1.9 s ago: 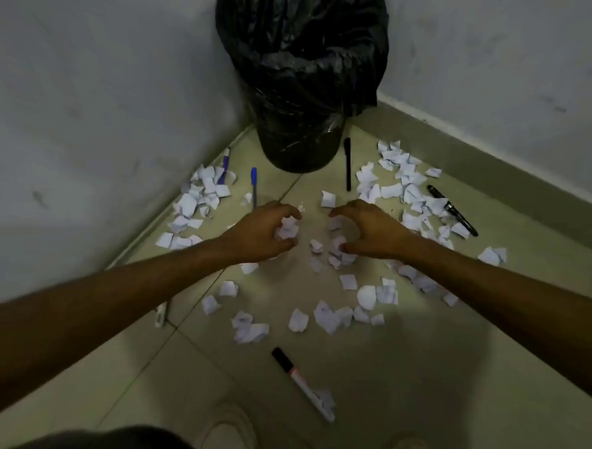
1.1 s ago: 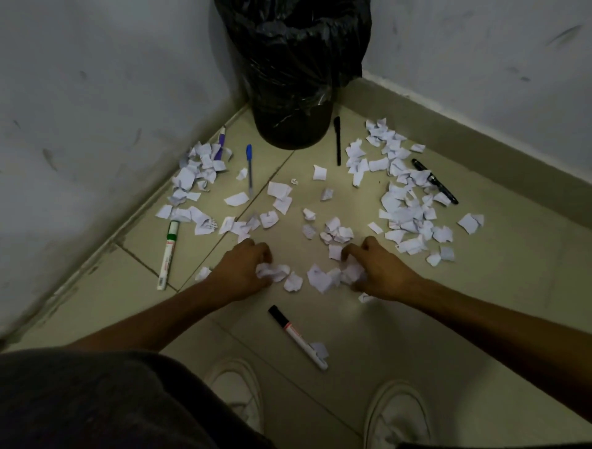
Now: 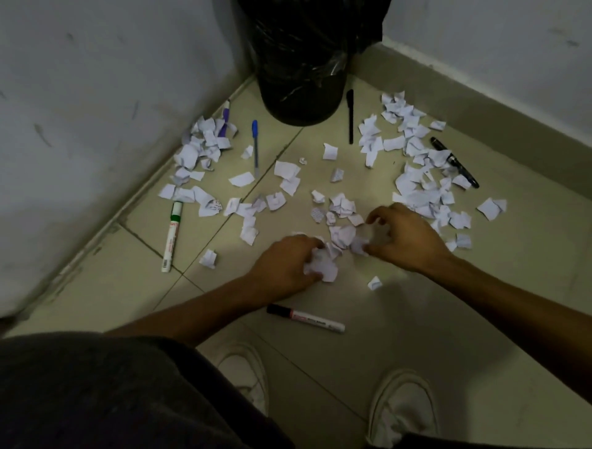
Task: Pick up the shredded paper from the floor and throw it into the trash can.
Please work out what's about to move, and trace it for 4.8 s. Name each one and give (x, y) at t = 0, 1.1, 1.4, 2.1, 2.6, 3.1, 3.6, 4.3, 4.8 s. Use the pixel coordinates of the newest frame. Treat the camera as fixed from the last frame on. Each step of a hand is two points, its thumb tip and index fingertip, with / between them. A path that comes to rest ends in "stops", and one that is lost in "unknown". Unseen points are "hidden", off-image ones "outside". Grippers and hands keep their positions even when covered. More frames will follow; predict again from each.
shredded white paper scraps: (333, 248) (329, 222) (327, 230) (327, 146) outside outside outside (203, 155) (216, 140)
left hand: (318, 272)/(316, 249) (302, 236)/(293, 199) (324, 261)/(317, 201) (306, 142)/(301, 131) outside outside outside (205, 195)/(196, 177) (214, 155)/(206, 130)
right hand: (361, 254)/(370, 221) (375, 231)/(381, 204) (336, 251)/(337, 201) (356, 141)/(357, 131) outside outside outside (307, 184)/(303, 161) (313, 190)/(308, 174)

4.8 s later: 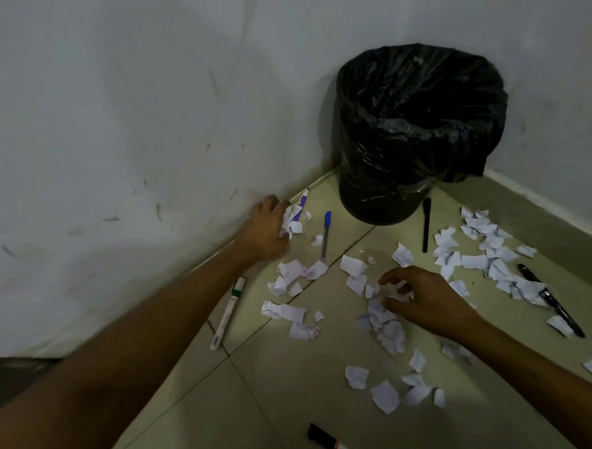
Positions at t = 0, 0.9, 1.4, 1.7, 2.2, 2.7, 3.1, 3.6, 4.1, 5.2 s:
shredded white paper scraps: (290, 227) (293, 291) (337, 311) (343, 308) (352, 311) (352, 310) (378, 218) (417, 81) (348, 303) (348, 303)
left hand: (286, 241)/(283, 215) (266, 282)/(262, 265) (326, 339)/(329, 292) (335, 341)/(330, 282) (343, 350)/(349, 288) (345, 319)/(341, 312) (369, 222)/(368, 217) (404, 96)/(396, 89) (376, 70)/(392, 59) (273, 263)/(275, 252)
right hand: (383, 303)/(379, 283) (397, 344)/(404, 294) (376, 364)/(370, 305) (407, 295)/(429, 260) (374, 359)/(375, 294) (380, 328)/(376, 318) (427, 237)/(430, 230) (458, 65)/(464, 58) (440, 97)/(415, 74) (371, 303)/(367, 289)

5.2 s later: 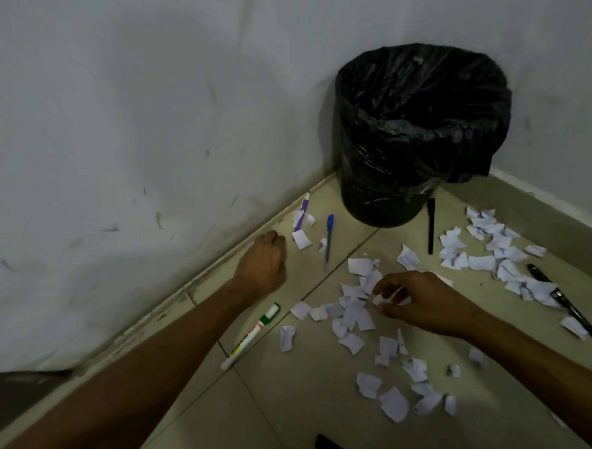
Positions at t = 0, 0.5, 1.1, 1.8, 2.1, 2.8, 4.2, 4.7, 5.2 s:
shredded white paper scraps: (352, 310) (352, 310) (352, 310) (343, 325) (367, 330) (387, 337) (455, 50) (404, 115) (404, 115)
left hand: (276, 268)/(279, 257) (310, 263)/(313, 251) (312, 237)/(316, 222) (308, 349)/(307, 310) (337, 341)/(344, 316) (374, 378)/(381, 301) (428, 57)/(419, 57) (392, 79)/(403, 81) (396, 257)/(394, 229)
right hand: (377, 307)/(372, 293) (379, 304)/(374, 291) (382, 303)/(376, 290) (372, 309)/(363, 278) (397, 312)/(388, 280) (390, 375)/(403, 298) (470, 62)/(477, 50) (437, 100)/(410, 76) (469, 253)/(468, 234)

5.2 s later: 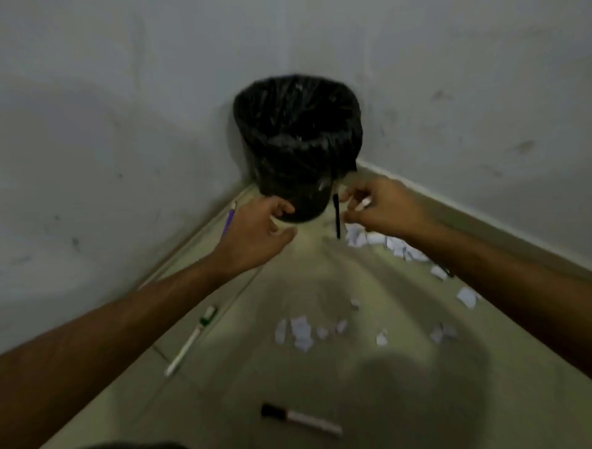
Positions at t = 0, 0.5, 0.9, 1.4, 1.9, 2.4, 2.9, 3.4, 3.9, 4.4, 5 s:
shredded white paper scraps: (303, 331) (308, 331) (329, 323) (336, 325) (336, 325) (352, 337) (359, 331) (355, 325) (373, 258) (377, 264) (361, 269)
left hand: (296, 240)/(292, 219) (302, 342)/(301, 317) (316, 335)/(314, 305) (322, 304)/(330, 288) (316, 309)/(323, 291) (324, 340)/(327, 313) (314, 327)/(318, 304) (325, 296)/(334, 270) (361, 237)/(365, 215) (360, 256)/(368, 242) (343, 273)/(355, 252)
right hand: (345, 227)/(344, 214) (367, 340)/(367, 319) (354, 330)/(351, 305) (436, 327)/(430, 313) (421, 314)/(408, 302) (403, 346)/(405, 315) (381, 350)/(392, 313) (389, 266)/(394, 246) (395, 263)/(392, 249) (374, 238)/(372, 230) (360, 248)/(355, 233)

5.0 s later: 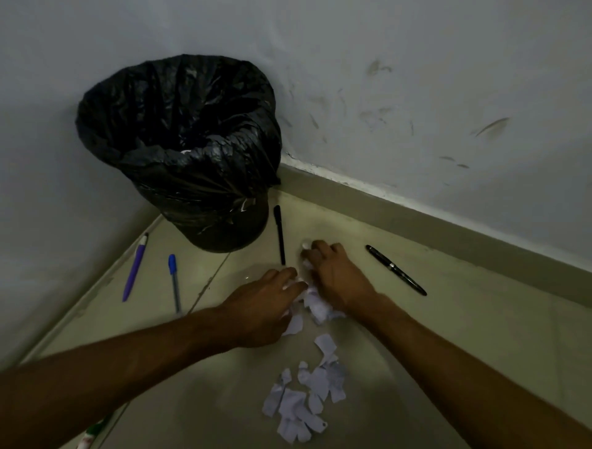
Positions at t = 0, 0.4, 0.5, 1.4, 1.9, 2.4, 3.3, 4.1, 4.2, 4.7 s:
shredded white paper scraps: (313, 307) (304, 370) (298, 378) (294, 377) (293, 389) (290, 385) (222, 176) (134, 136) (134, 136) (291, 398)
left hand: (290, 316)/(304, 284) (263, 375)/(278, 340) (254, 390)/(268, 353) (253, 389)/(250, 342) (287, 438)/(285, 325) (269, 393)/(277, 363) (172, 162)/(164, 176) (133, 94)/(139, 76) (120, 67)/(123, 45) outside/(261, 389)
right hand: (311, 275)/(304, 256) (321, 311)/(313, 294) (318, 320)/(311, 300) (329, 295)/(320, 274) outside/(301, 344) (300, 402)/(298, 365) (266, 203)/(265, 188) (166, 82)/(157, 71) (169, 67)/(157, 55) outside/(329, 412)

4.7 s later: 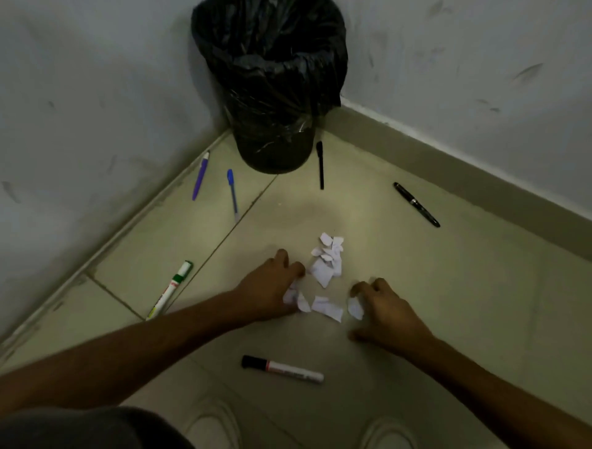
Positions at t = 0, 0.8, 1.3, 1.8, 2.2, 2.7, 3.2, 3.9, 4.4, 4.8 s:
shredded white paper scraps: (322, 282) (317, 264) (318, 259) (300, 251) (315, 266) (316, 228) outside (265, 63) stops
left hand: (300, 311)/(300, 272) (316, 283)/(310, 264) (310, 256)/(304, 256) (280, 242)/(273, 238) (296, 299)/(304, 281) (296, 217)/(291, 214) outside (247, 23)/(246, 23) (257, 13)/outside outside
right hand: (347, 337)/(350, 293) (317, 267)/(318, 260) (327, 264)/(324, 264) (323, 254)/(317, 236) (329, 267)/(327, 266) (334, 217)/(337, 217) outside (287, 13)/(275, 18) (303, 16)/(311, 0) outside

